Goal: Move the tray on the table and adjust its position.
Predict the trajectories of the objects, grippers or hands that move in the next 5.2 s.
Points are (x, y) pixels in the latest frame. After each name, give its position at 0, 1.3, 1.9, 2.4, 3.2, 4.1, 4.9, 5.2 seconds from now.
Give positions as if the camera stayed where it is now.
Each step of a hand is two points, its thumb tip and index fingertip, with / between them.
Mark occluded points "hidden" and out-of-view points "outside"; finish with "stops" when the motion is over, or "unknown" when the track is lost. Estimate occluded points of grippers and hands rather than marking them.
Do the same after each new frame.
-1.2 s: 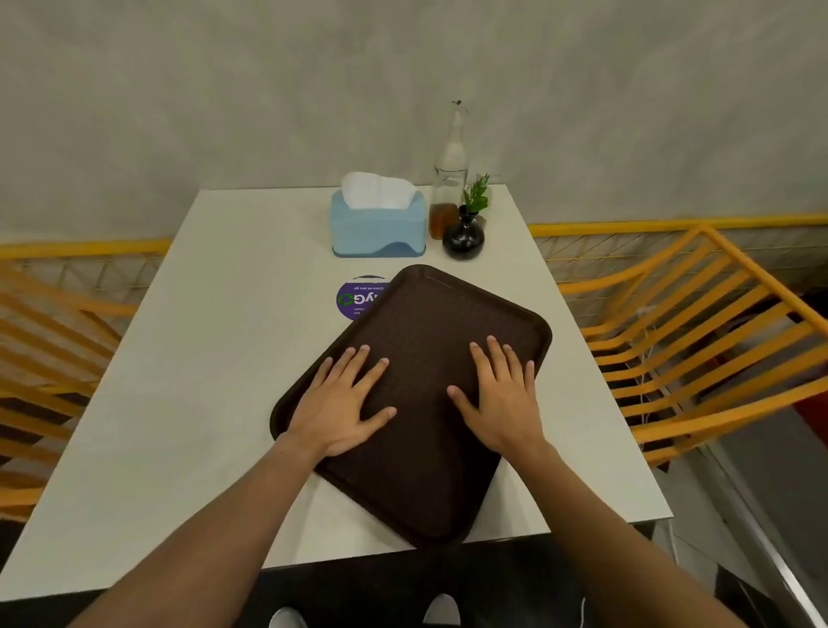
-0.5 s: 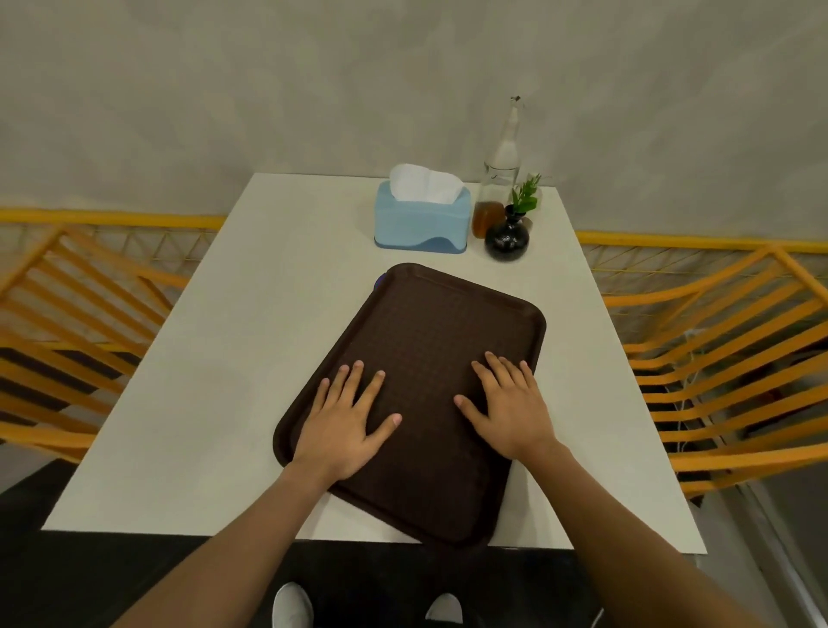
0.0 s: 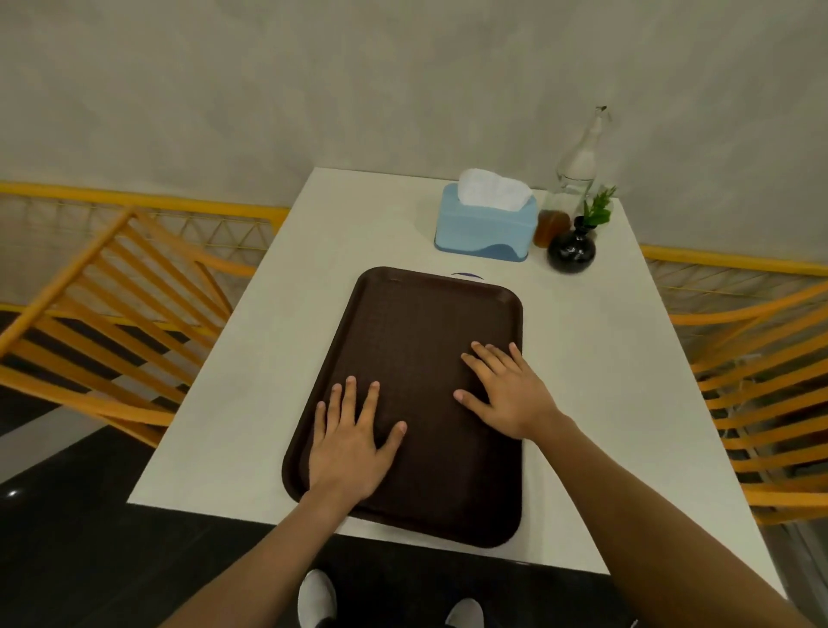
dark brown tray: (417, 392) (399, 384) (375, 372) (382, 373) (383, 369) (389, 368) (361, 383) (382, 368)
left hand: (401, 421)/(371, 378) (259, 371)/(255, 340) (231, 349)/(229, 321) (230, 353)/(231, 321) (233, 350)/(232, 318) (235, 351)/(235, 318) (243, 334)/(233, 304) (353, 293)/(348, 259)
right hand: (458, 388)/(465, 353) (437, 370)/(449, 348) (400, 354)/(417, 329) (401, 362)/(419, 335) (394, 356)/(420, 332) (395, 356)/(424, 332) (414, 340)/(445, 323) (490, 309)/(511, 293)

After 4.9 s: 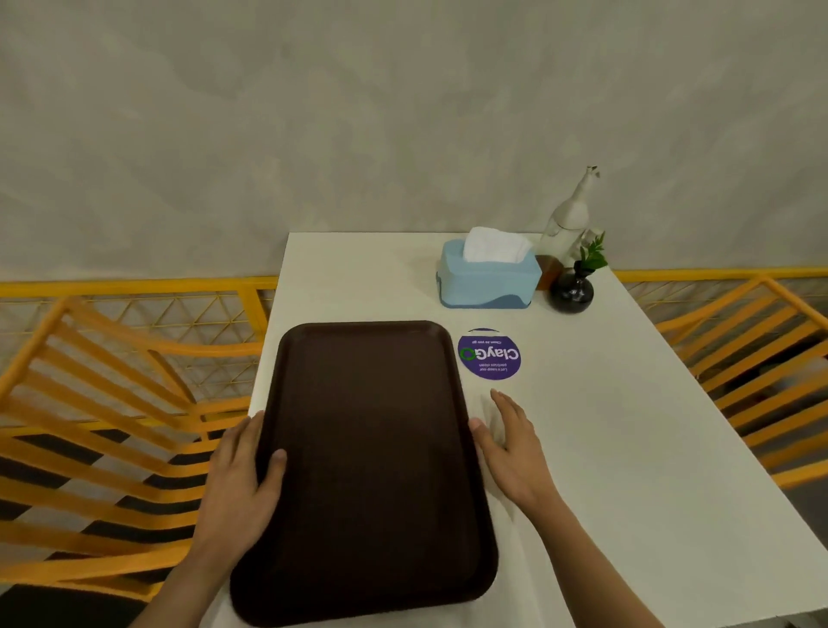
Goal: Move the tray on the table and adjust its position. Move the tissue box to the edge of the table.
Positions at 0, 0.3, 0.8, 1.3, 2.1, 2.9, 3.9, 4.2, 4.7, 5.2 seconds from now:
dark brown tray: (367, 453) (390, 432) stops
light blue tissue box: (488, 274) (488, 274) (488, 274) (489, 273) (391, 251) (329, 272) (331, 236) stops
left hand: (281, 450)/(256, 413) (398, 377)/(382, 340) (480, 299)/(437, 270) (479, 290)/(450, 271) (368, 266)/(344, 244) (305, 289)/(283, 270) (305, 266)/(292, 254) stops
right hand: (475, 418)/(494, 390) (536, 369)/(546, 347) (529, 295)/(549, 271) (517, 298)/(529, 276) (424, 271)/(435, 256) (357, 291)/(376, 273) (358, 254)/(370, 252) stops

